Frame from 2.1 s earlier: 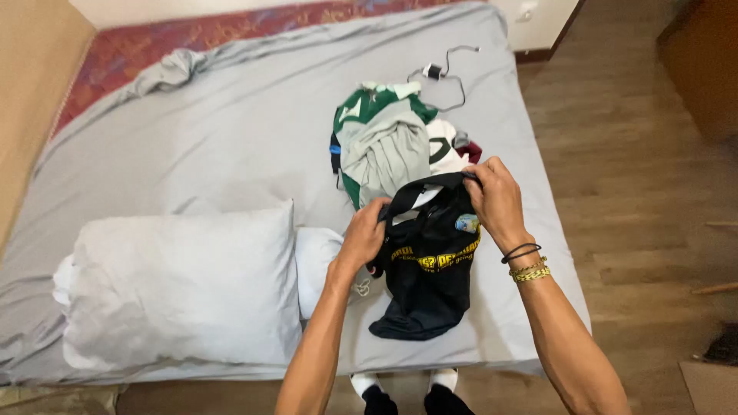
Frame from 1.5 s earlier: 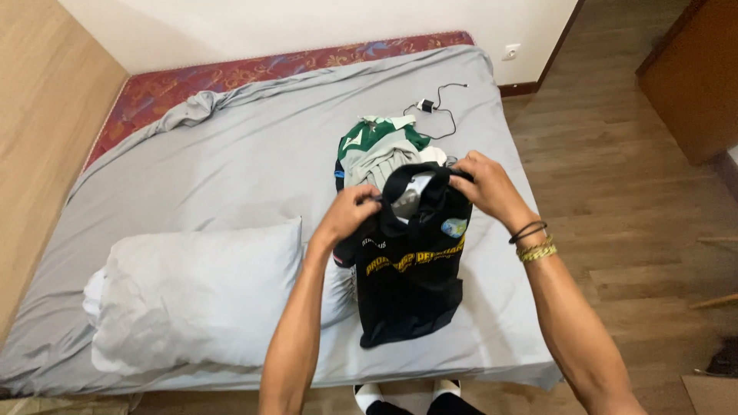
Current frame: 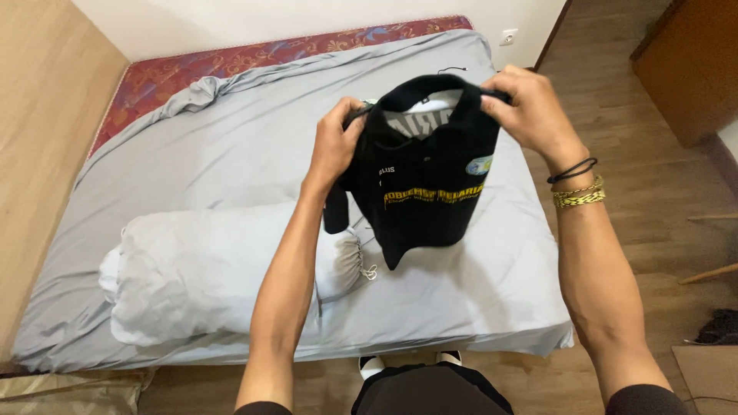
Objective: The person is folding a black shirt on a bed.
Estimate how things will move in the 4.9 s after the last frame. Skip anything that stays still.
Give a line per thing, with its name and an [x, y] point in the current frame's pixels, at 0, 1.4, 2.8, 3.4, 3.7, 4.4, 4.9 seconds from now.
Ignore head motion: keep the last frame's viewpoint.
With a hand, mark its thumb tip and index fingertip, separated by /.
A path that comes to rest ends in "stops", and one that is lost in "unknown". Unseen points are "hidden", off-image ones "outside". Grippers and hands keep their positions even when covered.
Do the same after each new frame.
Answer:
black shirt with yellow and white print: [421, 173] [390, 197] [316, 229] [311, 234] [318, 203] [319, 178] [289, 198]
left hand: [364, 117]/[362, 114] [319, 150]/[311, 148] [277, 188]/[277, 167] [308, 155]/[306, 156] [299, 132]/[298, 137] [248, 132]/[234, 135] [270, 184]/[251, 189]
right hand: [480, 102]/[481, 93] [462, 113]/[459, 111] [290, 158]/[291, 154] [320, 151]/[317, 141] [329, 232]/[355, 204] [402, 126]/[383, 86] unknown

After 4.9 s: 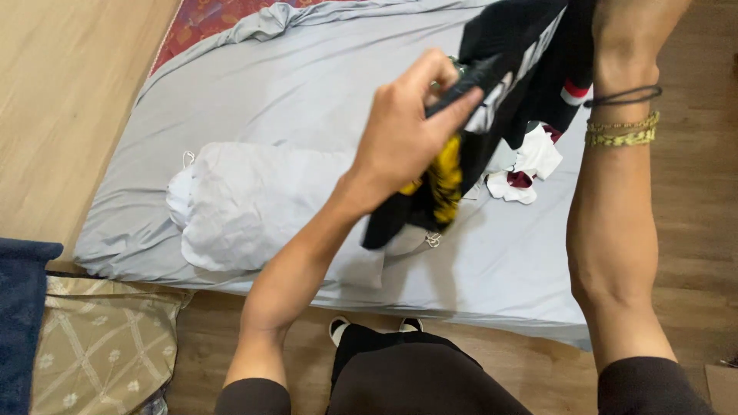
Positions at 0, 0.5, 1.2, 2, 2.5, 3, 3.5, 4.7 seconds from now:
black shirt with yellow and white print: [490, 110] [398, 154] [364, 158] [365, 169] [365, 174] [365, 171] [366, 178] [371, 182]
left hand: [473, 91]/[445, 93] [358, 139]/[345, 146] [297, 185]/[288, 187] [298, 206]/[294, 214] [300, 215]/[299, 210] [281, 200]/[276, 203] [284, 195]/[276, 192] [319, 149]/[315, 143]

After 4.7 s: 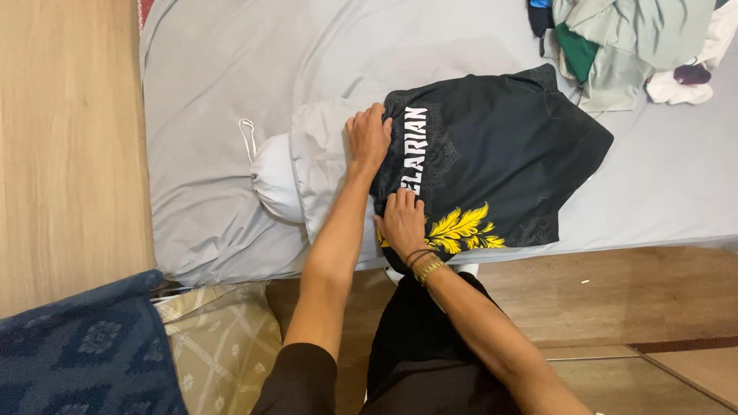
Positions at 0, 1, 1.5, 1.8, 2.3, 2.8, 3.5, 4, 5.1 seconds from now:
black shirt with yellow and white print: [484, 167] [443, 152] [441, 161] [439, 166] [431, 162] [434, 171] [440, 163] [443, 162] [445, 153]
left hand: [389, 120]/[383, 112] [312, 93]/[301, 93] [319, 135]/[305, 127] [337, 185]/[309, 165] [416, 252]/[412, 232] [439, 241]/[436, 220] [408, 240]/[410, 225] [376, 259]/[373, 240] [367, 239]/[374, 224]
right hand: [377, 215]/[391, 203] [328, 216]/[332, 210] [361, 224]/[357, 216] [428, 236]/[419, 217] [463, 251]/[461, 235] [484, 233]/[480, 227] [508, 231]/[501, 222] [533, 229]/[523, 216] [539, 216]/[530, 203]

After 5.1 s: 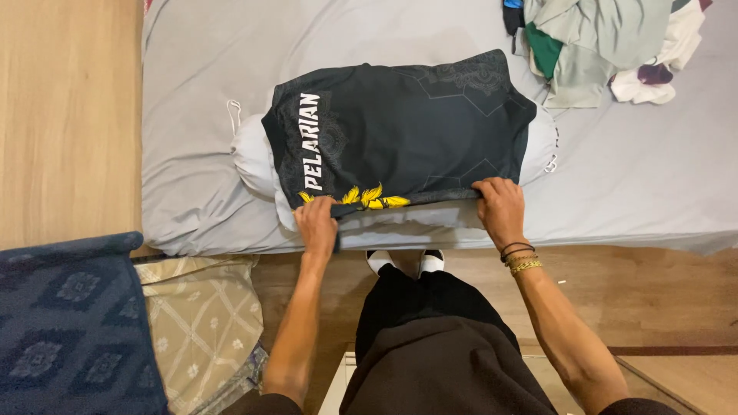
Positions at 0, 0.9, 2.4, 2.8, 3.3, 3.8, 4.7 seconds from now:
left hand: [328, 217]/[334, 202] [304, 162]/[306, 139] [344, 198]/[345, 164] [338, 193]/[339, 157] [325, 185]/[326, 163] [319, 185]/[318, 166] [309, 170]/[307, 148]
right hand: [484, 198]/[474, 185] [522, 143]/[514, 132] [426, 189]/[410, 165] [427, 183]/[415, 158] [397, 192]/[376, 168] [359, 195]/[341, 174] [348, 154]/[335, 127]

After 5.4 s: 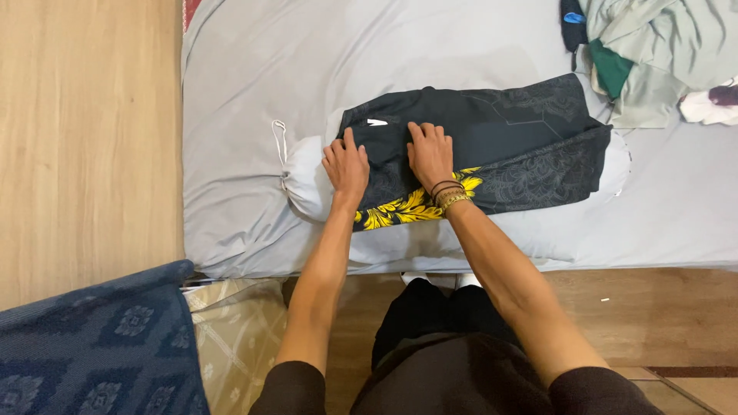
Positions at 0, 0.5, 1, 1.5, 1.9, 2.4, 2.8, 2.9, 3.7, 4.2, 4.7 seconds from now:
left hand: [362, 149]/[349, 129] [352, 155]/[343, 124] [347, 194]/[356, 181] [369, 207]/[373, 194] [374, 201]/[372, 186] [389, 202]/[382, 175] [394, 204]/[384, 176] [395, 204]/[386, 176] [459, 204]/[454, 173] [499, 194]/[499, 171] [524, 171]/[526, 145]
right hand: [408, 146]/[407, 124] [416, 148]/[409, 117] [422, 182]/[411, 178] [421, 200]/[409, 191] [416, 206]/[402, 191] [399, 204]/[398, 177] [409, 205]/[408, 175] [412, 205]/[411, 176] [489, 200]/[492, 171] [564, 183]/[568, 165] [579, 165]/[585, 151]

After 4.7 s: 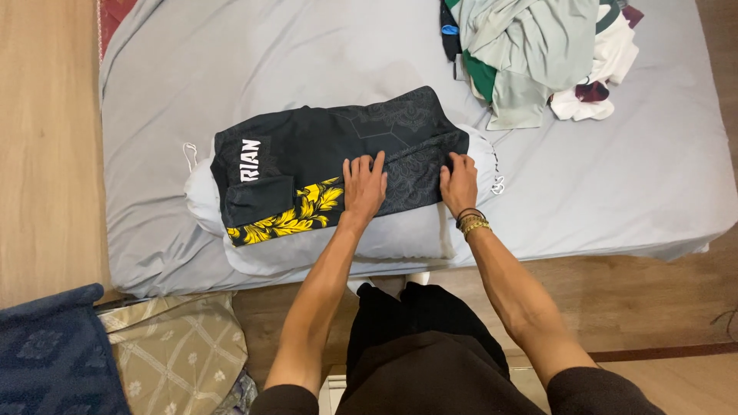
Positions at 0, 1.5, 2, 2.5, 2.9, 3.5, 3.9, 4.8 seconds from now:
left hand: [386, 177]/[381, 153] [403, 168]/[405, 155] [412, 176]/[410, 161] [412, 167]/[414, 163] [415, 175]/[415, 165] [414, 177]/[413, 162] [413, 174]/[413, 166] [409, 179]/[409, 160]
right hand: [442, 168]/[447, 154] [470, 172]/[472, 162] [434, 170]/[432, 156] [444, 165]/[445, 161] [452, 160]/[452, 160] [438, 170]/[436, 155] [438, 172]/[440, 166] [456, 166]/[449, 158]

